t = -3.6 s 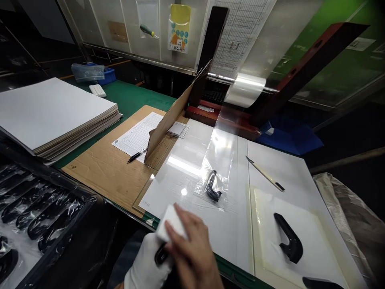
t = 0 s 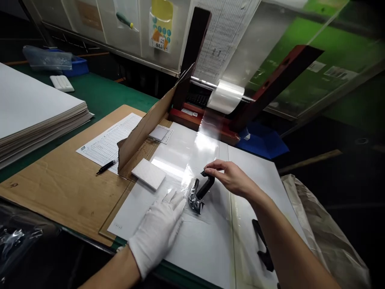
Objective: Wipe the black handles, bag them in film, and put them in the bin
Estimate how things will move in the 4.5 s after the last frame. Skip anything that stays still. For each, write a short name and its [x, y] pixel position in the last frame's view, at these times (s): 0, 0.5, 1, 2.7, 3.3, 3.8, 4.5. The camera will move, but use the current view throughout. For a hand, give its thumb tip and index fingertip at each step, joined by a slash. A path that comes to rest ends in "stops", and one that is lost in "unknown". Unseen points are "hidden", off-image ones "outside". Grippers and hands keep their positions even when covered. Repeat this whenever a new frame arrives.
black plastic handle: [207, 185] [198, 208] [198, 208] [198, 208] [198, 208] [198, 208] [197, 212]
black plastic handle: [193, 198] [193, 198] [193, 198] [193, 198] [193, 198] [193, 198] [190, 233]
clear plastic film piece: [197, 183] [197, 183] [197, 206] [187, 214] [189, 208] [193, 211] [191, 217]
slim utility knife: [244, 178] [244, 178] [244, 178] [199, 158] [252, 189] stops
left hand: [183, 216]/[192, 198] [181, 204]/[184, 199] [174, 219]/[171, 228] [194, 159]/[196, 150] [201, 160]/[202, 153] [208, 176]/[204, 171] [196, 229]/[204, 221]
right hand: [207, 168]/[206, 171] [215, 179]/[212, 179] [206, 240]/[203, 245] [203, 156]/[198, 157] [205, 168]/[209, 171] [224, 181]/[219, 177] [217, 226]/[209, 209]

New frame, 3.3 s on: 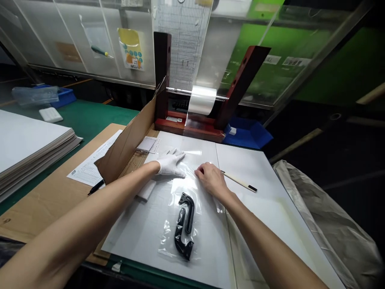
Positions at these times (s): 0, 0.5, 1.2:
clear plastic film piece: [183, 213] [185, 215] [186, 222]
left hand: [188, 164]/[189, 156] [192, 178]/[190, 174] [183, 232]/[193, 224]
right hand: [194, 170]/[198, 173] [208, 180]/[205, 177] [207, 226]/[197, 211]

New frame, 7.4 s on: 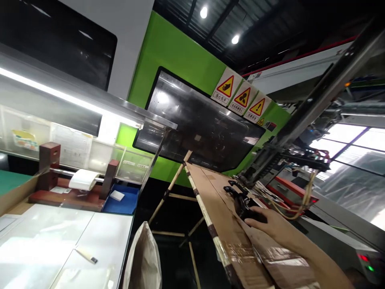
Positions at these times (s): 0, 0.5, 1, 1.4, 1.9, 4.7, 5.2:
bunch of black handles: [253, 214] outside outside outside outside hidden hidden

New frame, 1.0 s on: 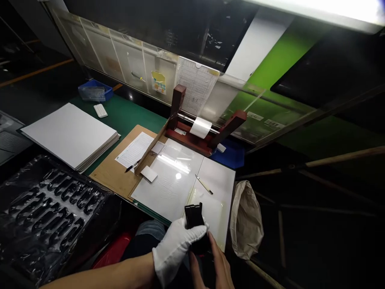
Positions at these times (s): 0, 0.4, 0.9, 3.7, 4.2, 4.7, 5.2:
bunch of black handles: [196, 225] [217, 228] [205, 211] hidden hidden [195, 201] [195, 201]
bunch of black handles: hidden hidden hidden hidden hidden [250, 251] [190, 222]
left hand: [210, 226]/[206, 224] [208, 216]/[207, 218] [203, 214]/[202, 211] unknown
right hand: [194, 251]/[207, 234] [215, 240]/[222, 232] [204, 218]/[208, 217] unknown

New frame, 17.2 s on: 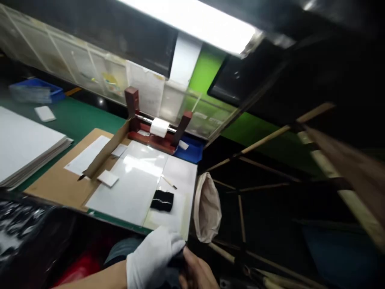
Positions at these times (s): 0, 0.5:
bunch of black handles: [178, 259] [127, 228]
left hand: [184, 259]/[188, 253] [137, 220]/[144, 221]
right hand: [176, 241]/[163, 252] [123, 257]/[139, 233]

